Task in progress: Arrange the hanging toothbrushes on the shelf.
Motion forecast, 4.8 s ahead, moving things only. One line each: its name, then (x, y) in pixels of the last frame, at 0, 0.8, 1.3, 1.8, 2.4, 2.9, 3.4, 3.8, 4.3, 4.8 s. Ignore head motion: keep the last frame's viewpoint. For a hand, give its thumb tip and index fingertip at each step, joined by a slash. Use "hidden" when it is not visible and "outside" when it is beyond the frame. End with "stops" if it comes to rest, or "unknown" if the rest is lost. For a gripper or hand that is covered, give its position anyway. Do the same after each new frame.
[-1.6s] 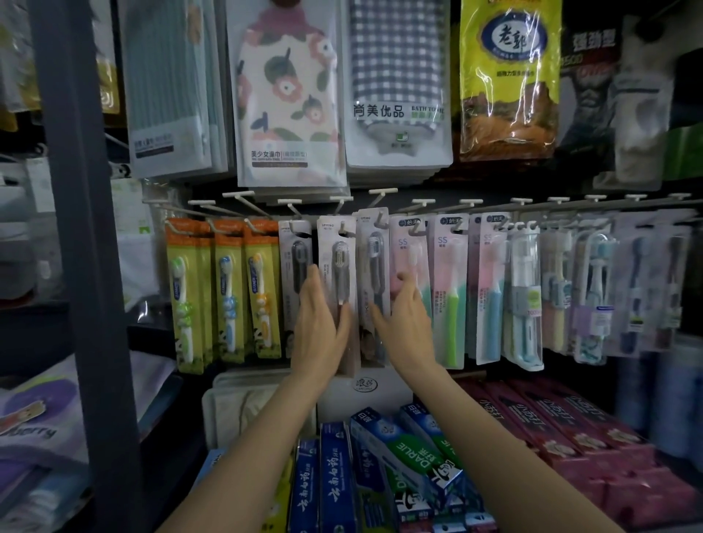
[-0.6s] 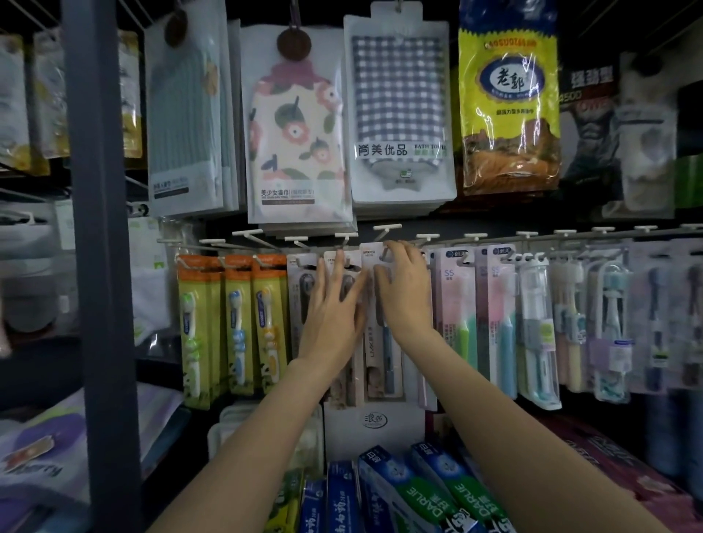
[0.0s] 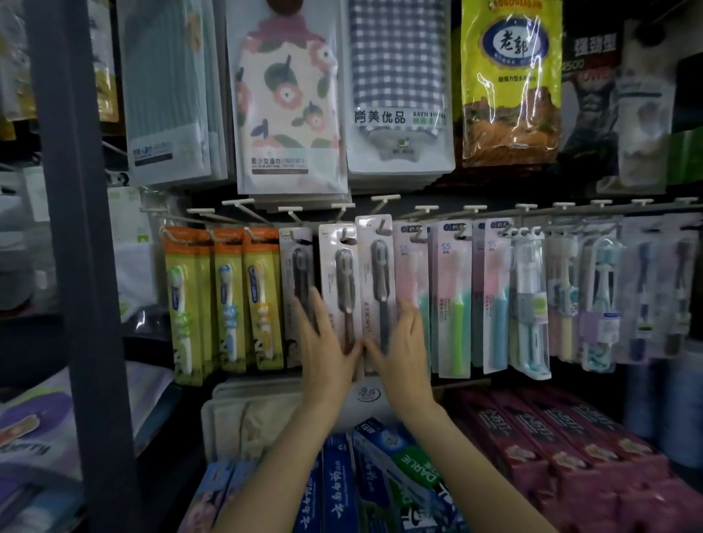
white pack with gray-green toothbrush: (298, 295) (298, 295) (298, 295) (298, 295) (296, 295) (307, 287) (311, 285) (295, 295) (286, 305) (287, 311)
yellow pack with orange child's toothbrush: (264, 298) (264, 298) (264, 298) (264, 298) (264, 298) (258, 289) (258, 289) (257, 290) (254, 293) (254, 287)
left hand: (365, 336)/(309, 284) (346, 355)/(310, 318) (362, 357)/(321, 318) (361, 382)/(315, 335) (246, 363)/(266, 328) (240, 358)/(259, 322) (243, 354)/(261, 321) (242, 359)/(257, 323) (244, 351)/(257, 327) (272, 341)/(275, 333)
right hand: (365, 335)/(394, 296) (362, 320)/(383, 305) (362, 322)/(388, 305) (377, 342)/(402, 328) (289, 326)/(321, 302) (277, 310)/(325, 290) (291, 316)/(336, 294) (274, 323)/(304, 316) (274, 331)/(296, 326) (275, 340)/(309, 321)

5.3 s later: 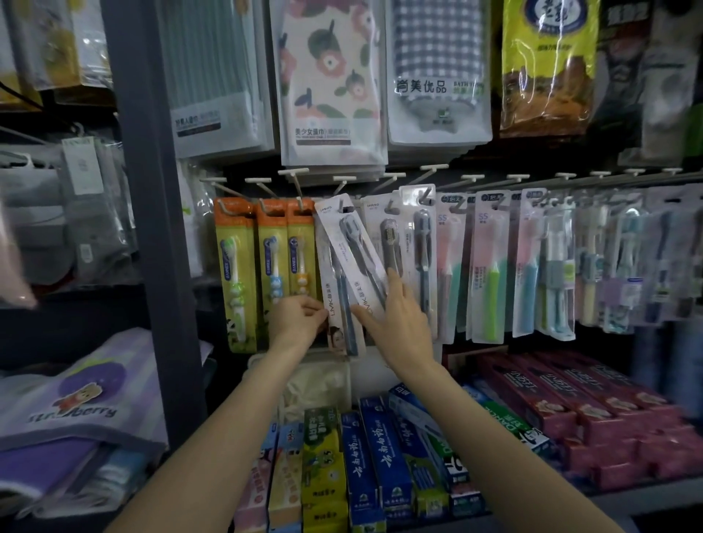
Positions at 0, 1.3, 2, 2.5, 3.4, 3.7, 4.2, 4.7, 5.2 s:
left hand: (322, 306)/(321, 303) (325, 284)/(311, 264) (350, 232)/(318, 200) (353, 238)/(313, 196) (358, 294)/(322, 254) (423, 302)/(421, 256) (450, 318)/(456, 273) (352, 359)/(345, 312) (484, 311)/(499, 267)
right hand: (352, 300)/(389, 258) (354, 286)/(360, 260) (377, 216)/(389, 184) (375, 223)/(399, 181) (427, 291)/(441, 275) (490, 279)/(521, 259) (492, 286)/(513, 249) (472, 304)/(492, 270) (596, 267)/(628, 255)

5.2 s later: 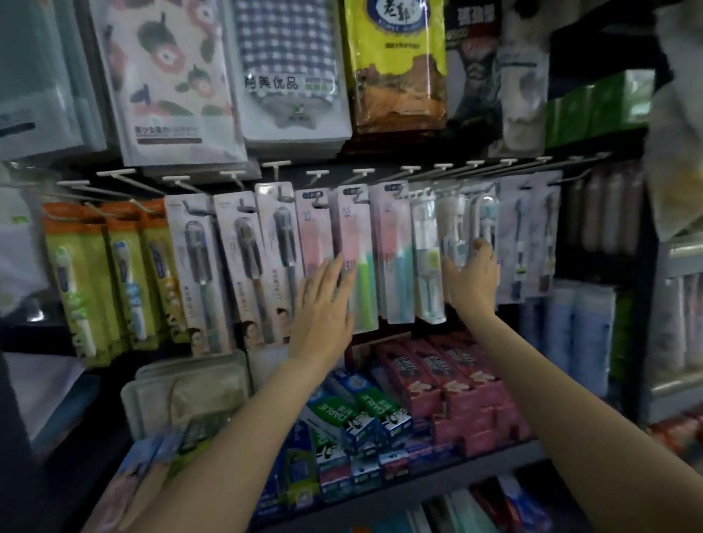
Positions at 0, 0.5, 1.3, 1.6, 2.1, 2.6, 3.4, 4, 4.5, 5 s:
left hand: (341, 303)/(350, 259) (425, 297)/(436, 255) (433, 291)/(454, 245) (446, 302)/(461, 258) (433, 307)/(457, 264) (433, 321)/(448, 282) (409, 336)/(426, 291) (254, 352)/(265, 299) (460, 285)/(459, 246) (496, 264)/(478, 233)
right hand: (446, 254)/(476, 240) (450, 233)/(461, 236) (485, 236)/(500, 228) (477, 255)/(499, 232) (473, 265)/(495, 241) (470, 274)/(475, 250) (460, 273)/(472, 250) (335, 298)/(350, 273) (516, 245)/(545, 237) (489, 230)/(513, 216)

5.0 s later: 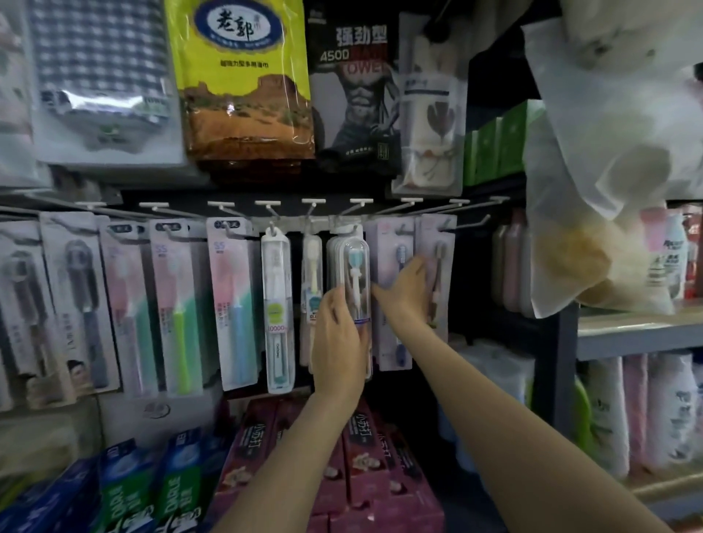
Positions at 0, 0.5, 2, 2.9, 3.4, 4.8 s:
left hand: (363, 323)/(342, 283) (362, 321)/(334, 279) (361, 325)/(333, 288) (382, 324)/(383, 280) (381, 333)/(392, 295) (386, 347)/(400, 301)
right hand: (369, 279)/(405, 263) (374, 280)/(399, 271) (376, 297)/(405, 288) (408, 296)/(457, 269) (405, 288)/(452, 264) (410, 300)/(446, 290)

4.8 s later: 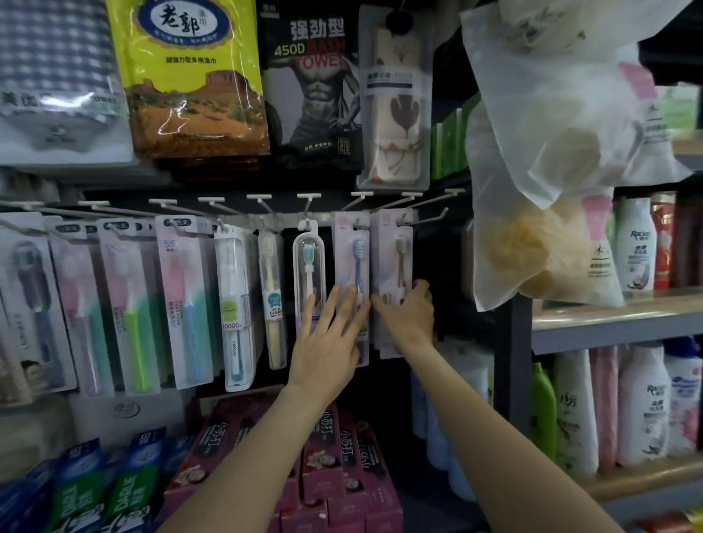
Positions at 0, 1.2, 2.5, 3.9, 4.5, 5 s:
lilac pack with blue toothbrush: (354, 286) (296, 300) hidden hidden hidden hidden
lilac pack with brown toothbrush: (395, 282) (329, 298) hidden hidden hidden hidden
left hand: (345, 343)/(359, 297) (36, 406)/(19, 340) outside outside outside outside
right hand: (371, 296)/(410, 285) (154, 324)/(139, 289) outside outside outside outside

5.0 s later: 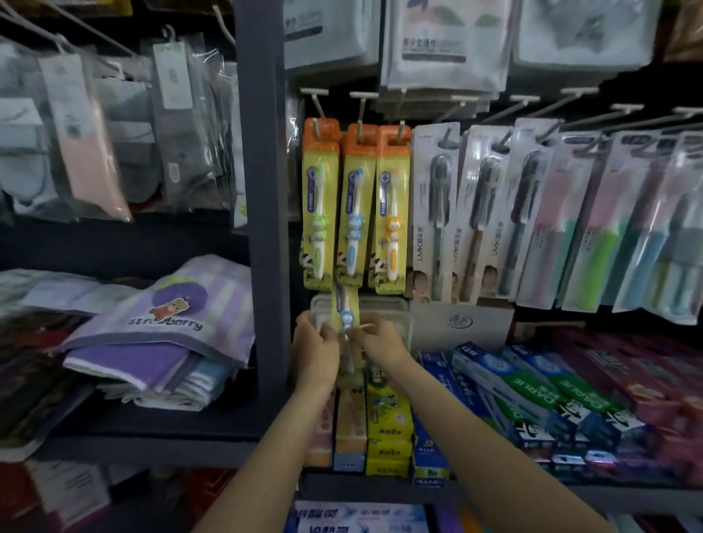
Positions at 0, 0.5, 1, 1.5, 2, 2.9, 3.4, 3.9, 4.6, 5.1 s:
yellow pack with blue child's toothbrush: (347, 324) (408, 262) (381, 211) (353, 211) (359, 209) (362, 207) (360, 205) (356, 210) stops
left hand: (321, 321)/(311, 308) (326, 240)/(302, 222) (330, 219)/(292, 172) (319, 225)/(299, 185) (323, 232)/(292, 211) (314, 232)/(294, 225) (313, 231)/(295, 225) (321, 235)/(292, 213) (334, 237)/(294, 192) (333, 237)/(302, 197)
right hand: (347, 327)/(350, 322) (419, 270)/(412, 250) (389, 225)/(395, 215) (364, 233)/(369, 230) (340, 240)/(378, 218) (339, 215)/(363, 215) (338, 214)/(364, 214) (333, 234)/(376, 215) (375, 219)/(403, 211) (375, 209)/(396, 208)

